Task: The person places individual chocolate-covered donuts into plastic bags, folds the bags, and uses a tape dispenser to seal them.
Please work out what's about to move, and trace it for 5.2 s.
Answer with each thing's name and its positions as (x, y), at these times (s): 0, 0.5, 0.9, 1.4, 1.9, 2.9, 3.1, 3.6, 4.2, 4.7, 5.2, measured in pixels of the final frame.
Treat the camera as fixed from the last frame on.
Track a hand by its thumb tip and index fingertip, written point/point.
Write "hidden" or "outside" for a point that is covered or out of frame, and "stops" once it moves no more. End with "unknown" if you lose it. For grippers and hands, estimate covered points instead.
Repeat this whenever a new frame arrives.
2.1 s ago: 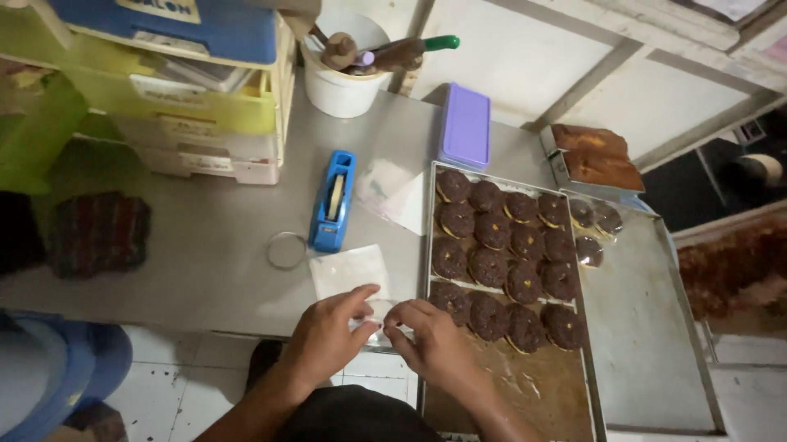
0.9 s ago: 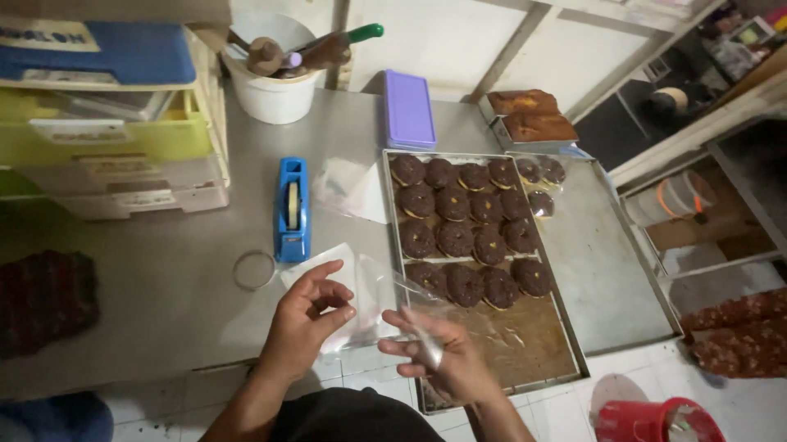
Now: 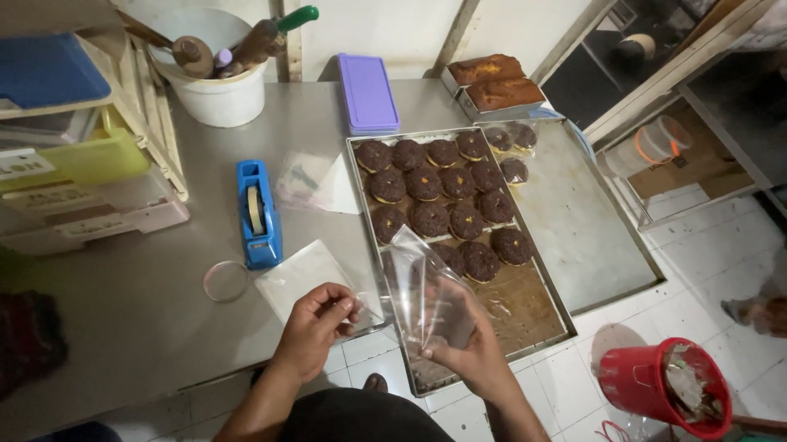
chocolate-covered donut: (403, 266) (403, 266) (403, 266) (403, 272) (431, 343) (365, 327) (354, 351) (308, 315) (330, 332) (334, 344) (349, 349)
clear plastic bag: (416, 295) (362, 316) (312, 320) (260, 343) (326, 312) (344, 323) (340, 341) (319, 314) (340, 319) (342, 346) (353, 352)
left hand: (350, 304)/(354, 300) (307, 290)/(348, 292) (251, 307)/(269, 293) (206, 339)/(215, 324) (268, 289)/(288, 280) (273, 303)/(315, 298) (264, 306)/(305, 304) (247, 313)/(284, 294) (224, 307)/(291, 292) (313, 334)/(335, 311) (311, 309)/(341, 302)
right hand: (421, 350)/(440, 280) (371, 353)/(386, 301) (417, 278)/(404, 262) (413, 280)/(416, 256) (449, 344)/(438, 328) (389, 333)/(393, 316) (377, 350)/(377, 323) (369, 343)/(351, 319) (382, 287)/(381, 286) (390, 304)/(367, 278) (383, 302)/(366, 309)

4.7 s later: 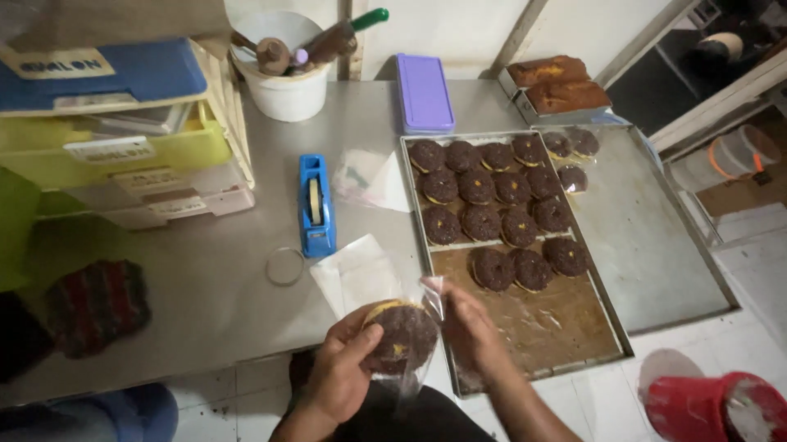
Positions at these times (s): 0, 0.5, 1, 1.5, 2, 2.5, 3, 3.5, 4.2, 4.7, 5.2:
chocolate-covered donut: (400, 336) (408, 342) (393, 316) (410, 328) (405, 337) (415, 319) (377, 353) (348, 379) (217, 354) (229, 313) (149, 406)
clear plastic bag: (403, 339) (410, 346) (395, 315) (407, 320) (401, 327) (412, 313) (377, 347) (348, 377) (218, 354) (228, 313) (158, 405)
left hand: (378, 324)/(396, 305) (374, 301)/(402, 297) (358, 291)/(373, 279) (363, 300)/(394, 291) (347, 326)/(386, 300) (373, 298)/(344, 252) (356, 355)/(375, 321) (327, 349)/(346, 344) (167, 337)/(209, 338) (164, 300)/(202, 290) (111, 360)/(121, 390)
right hand: (451, 303)/(427, 276) (444, 301)/(426, 306) (412, 340)/(426, 333) (435, 299)/(409, 292) (453, 368)/(445, 293) (455, 304)/(417, 293) (415, 334)/(381, 316) (352, 343)/(344, 335) (319, 213)/(318, 225) (326, 247)/(322, 258) (243, 367)/(260, 408)

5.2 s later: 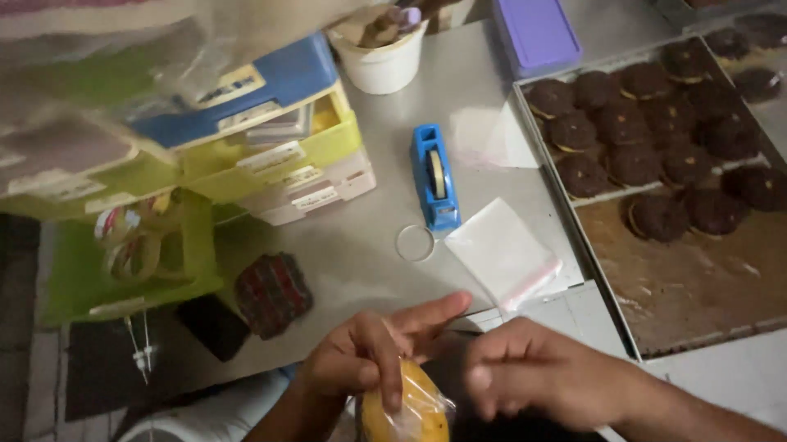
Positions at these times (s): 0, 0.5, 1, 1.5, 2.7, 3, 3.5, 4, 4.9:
chocolate-covered donut: (403, 408) (487, 393) (643, 303) outside (778, 128) stops
clear plastic bag: (408, 405) (484, 392) (639, 301) outside (778, 128) stops
clear plastic bag: hidden hidden hidden hidden (500, 261) (511, 271) (602, 280) (645, 257) (703, 273)
left hand: (367, 370)/(383, 396) (474, 384)/(490, 409) (544, 295)/(561, 283) (570, 354)/(561, 355) (492, 271)/(493, 263) (517, 299)/(508, 277) (582, 289)/(577, 263) (621, 285)/(528, 225) (542, 279)/(543, 257)
right hand: (471, 365)/(489, 401) (510, 405)/(547, 410) (698, 279)/(646, 273) outside (514, 303)/(507, 295) (537, 304)/(530, 303) (623, 281)/(632, 278) (723, 272)/(688, 226) (715, 346)/(747, 249)

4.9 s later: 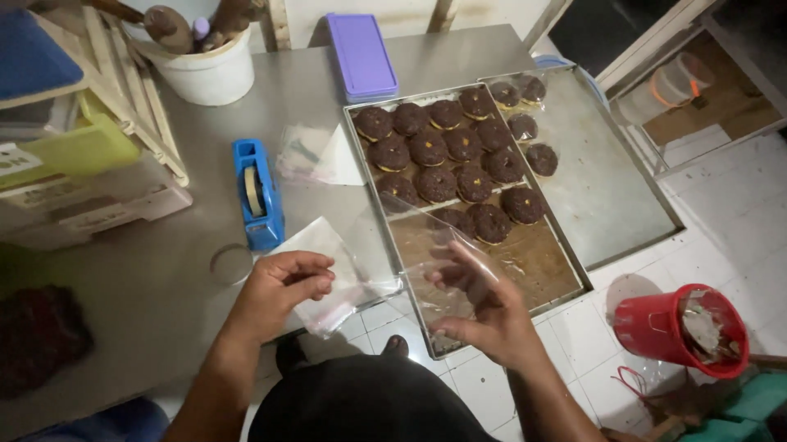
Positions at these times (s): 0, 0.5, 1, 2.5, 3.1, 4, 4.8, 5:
chocolate-covered donut: (451, 227) (451, 227) (451, 227) (430, 306) (340, 285) (356, 325) (367, 292) (368, 288)
clear plastic bag: (424, 264) (423, 267) (377, 285) (336, 270) (345, 281) (362, 315) (370, 287) (360, 274)
left hand: (330, 282)/(333, 261) (351, 275)/(353, 269) (326, 257)/(359, 257) (290, 256)/(301, 245) (270, 272)/(306, 255) (328, 291)/(370, 296) (313, 269)/(345, 256) (326, 273)/(348, 245)
right hand: (433, 327)/(451, 242) (423, 313)/(434, 254) (389, 334)/(401, 275) (457, 304)/(434, 279) (383, 305)/(369, 276) (377, 269)/(370, 267) (412, 305)/(425, 228) (424, 285)/(402, 238)

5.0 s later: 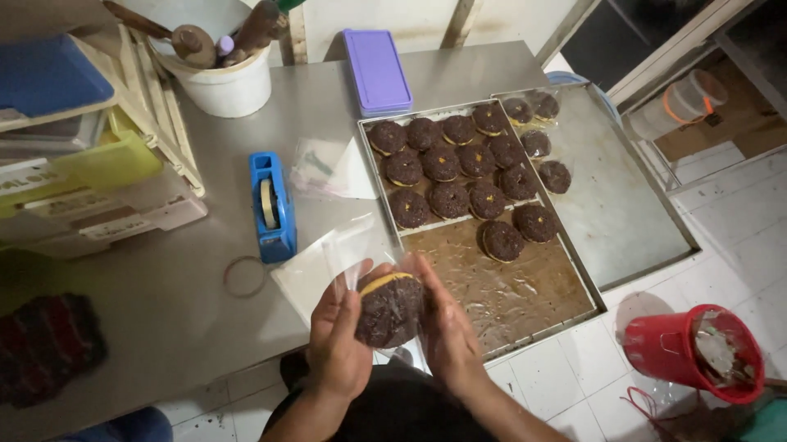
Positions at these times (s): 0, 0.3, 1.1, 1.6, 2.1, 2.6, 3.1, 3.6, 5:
chocolate-covered donut: (389, 309) (395, 322) (407, 324) (377, 344) (245, 417) (150, 390) (173, 332) (73, 415) (508, 272)
clear plastic bag: (381, 295) (394, 318) (403, 322) (378, 341) (250, 415) (160, 390) (183, 335) (103, 415) (508, 273)
left hand: (348, 293)/(368, 264) (367, 291)/(382, 272) (388, 303)/(375, 272) (352, 322)/(374, 304) (215, 397)/(256, 382) (91, 389)/(136, 359) (107, 308)/(158, 291) (24, 401)/(80, 391) (304, 298)/(322, 294)
right hand: (448, 309)/(423, 259) (430, 311)/(404, 294) (444, 303)/(413, 292) (409, 293)/(372, 273) (309, 354)/(294, 340) (264, 221)/(270, 234) (284, 250)/(284, 263) (191, 352)/(211, 375) (541, 254)/(505, 253)

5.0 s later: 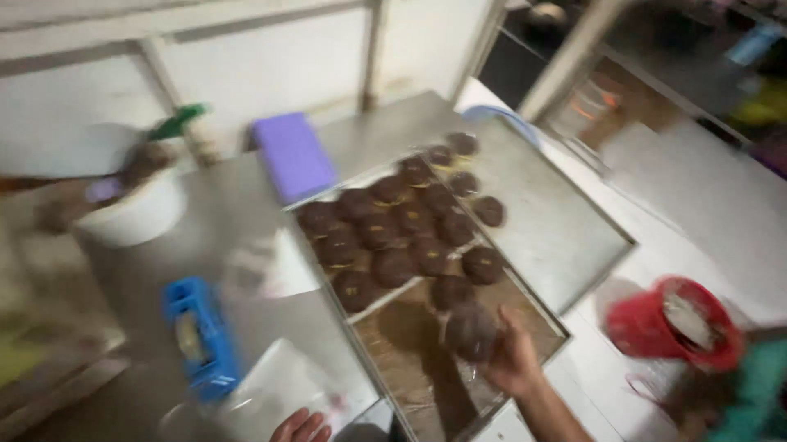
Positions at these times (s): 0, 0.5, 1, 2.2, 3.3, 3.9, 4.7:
chocolate-covered donut: (471, 333) (536, 218) (489, 178) stops
clear plastic bag: (471, 333) (536, 218) (489, 178) stops
clear plastic bag: hidden hidden hidden (313, 432) outside (416, 420) (378, 415)
right hand: (497, 307)/(463, 314) (562, 208)/(540, 207) (515, 207)/(513, 204) (334, 431)/(325, 422) outside outside/(425, 406) outside/(384, 401)

